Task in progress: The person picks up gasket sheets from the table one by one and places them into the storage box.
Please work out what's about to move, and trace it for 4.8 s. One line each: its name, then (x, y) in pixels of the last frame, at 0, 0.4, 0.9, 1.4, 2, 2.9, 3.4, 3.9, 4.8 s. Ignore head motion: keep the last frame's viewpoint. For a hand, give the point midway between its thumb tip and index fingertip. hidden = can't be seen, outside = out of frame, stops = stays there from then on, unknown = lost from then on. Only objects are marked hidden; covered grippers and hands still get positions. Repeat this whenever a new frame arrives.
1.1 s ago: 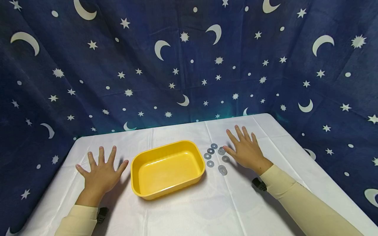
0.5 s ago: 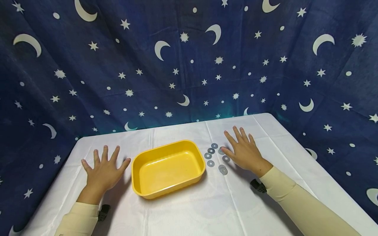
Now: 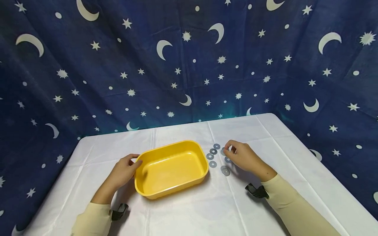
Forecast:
gray metal washer gasket: (226, 171) (226, 171) (225, 171) (225, 172) (224, 173) (200, 162) (180, 167) stops
right hand: (226, 153) (227, 167) (227, 173) (227, 173) (228, 172) (202, 163) (181, 167) (177, 170) (179, 170)

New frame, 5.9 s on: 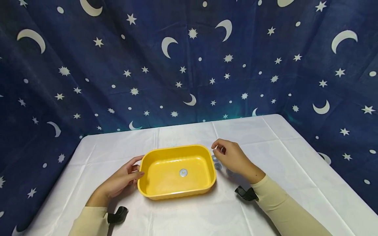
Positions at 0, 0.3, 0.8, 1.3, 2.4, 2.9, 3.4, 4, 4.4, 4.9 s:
gray metal washer gasket: (218, 166) (218, 166) (218, 166) (218, 166) (219, 168) (219, 161) (216, 158) (207, 165) (200, 167) (190, 173)
right hand: (214, 151) (219, 154) (220, 165) (219, 168) (221, 166) (220, 159) (218, 158) (209, 165) (200, 168) (190, 173)

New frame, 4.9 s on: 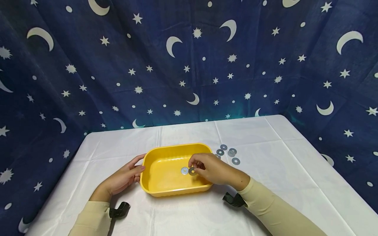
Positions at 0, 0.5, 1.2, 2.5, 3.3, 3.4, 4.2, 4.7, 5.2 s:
gray metal washer gasket: (193, 171) (186, 173) (188, 178) stops
right hand: (193, 171) (186, 172) (187, 175) (188, 173) (204, 147) (206, 146) (217, 151) (218, 157) (218, 158)

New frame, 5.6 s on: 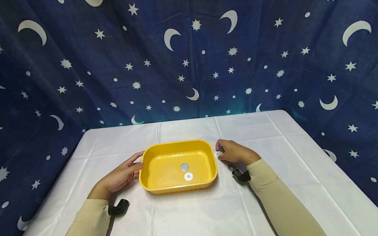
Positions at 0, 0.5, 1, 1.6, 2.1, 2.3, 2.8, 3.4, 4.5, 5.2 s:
gray metal washer gasket: (218, 154) (218, 154) (218, 155) (216, 150) (216, 146) (215, 145) (207, 150) (198, 155) (190, 169) (191, 168)
right hand: (220, 155) (219, 155) (219, 153) (218, 147) (218, 143) (216, 143) (208, 148) (198, 153) (189, 166) (193, 166)

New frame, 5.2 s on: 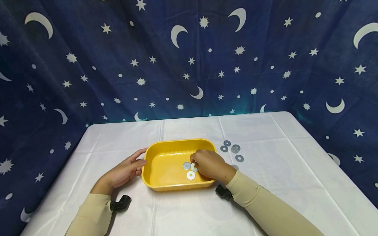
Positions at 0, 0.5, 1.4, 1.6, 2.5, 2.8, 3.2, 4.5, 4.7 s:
right hand: (196, 165) (195, 165) (204, 149) (209, 146) (222, 144) (224, 145) (225, 147) (226, 152) (227, 153)

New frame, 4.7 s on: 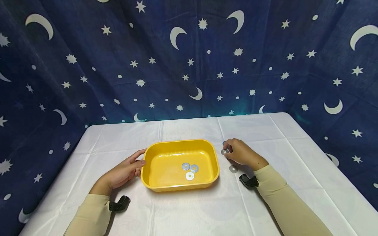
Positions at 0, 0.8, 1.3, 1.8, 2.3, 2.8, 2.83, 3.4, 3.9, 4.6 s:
gray metal washer gasket: (224, 151) (225, 152) (224, 150) (221, 147) (217, 147) (212, 147) (212, 147) (200, 150) (191, 153) (190, 158)
right hand: (226, 153) (227, 150) (226, 148) (223, 146) (218, 145) (214, 145) (213, 146) (201, 150) (191, 154) (190, 156)

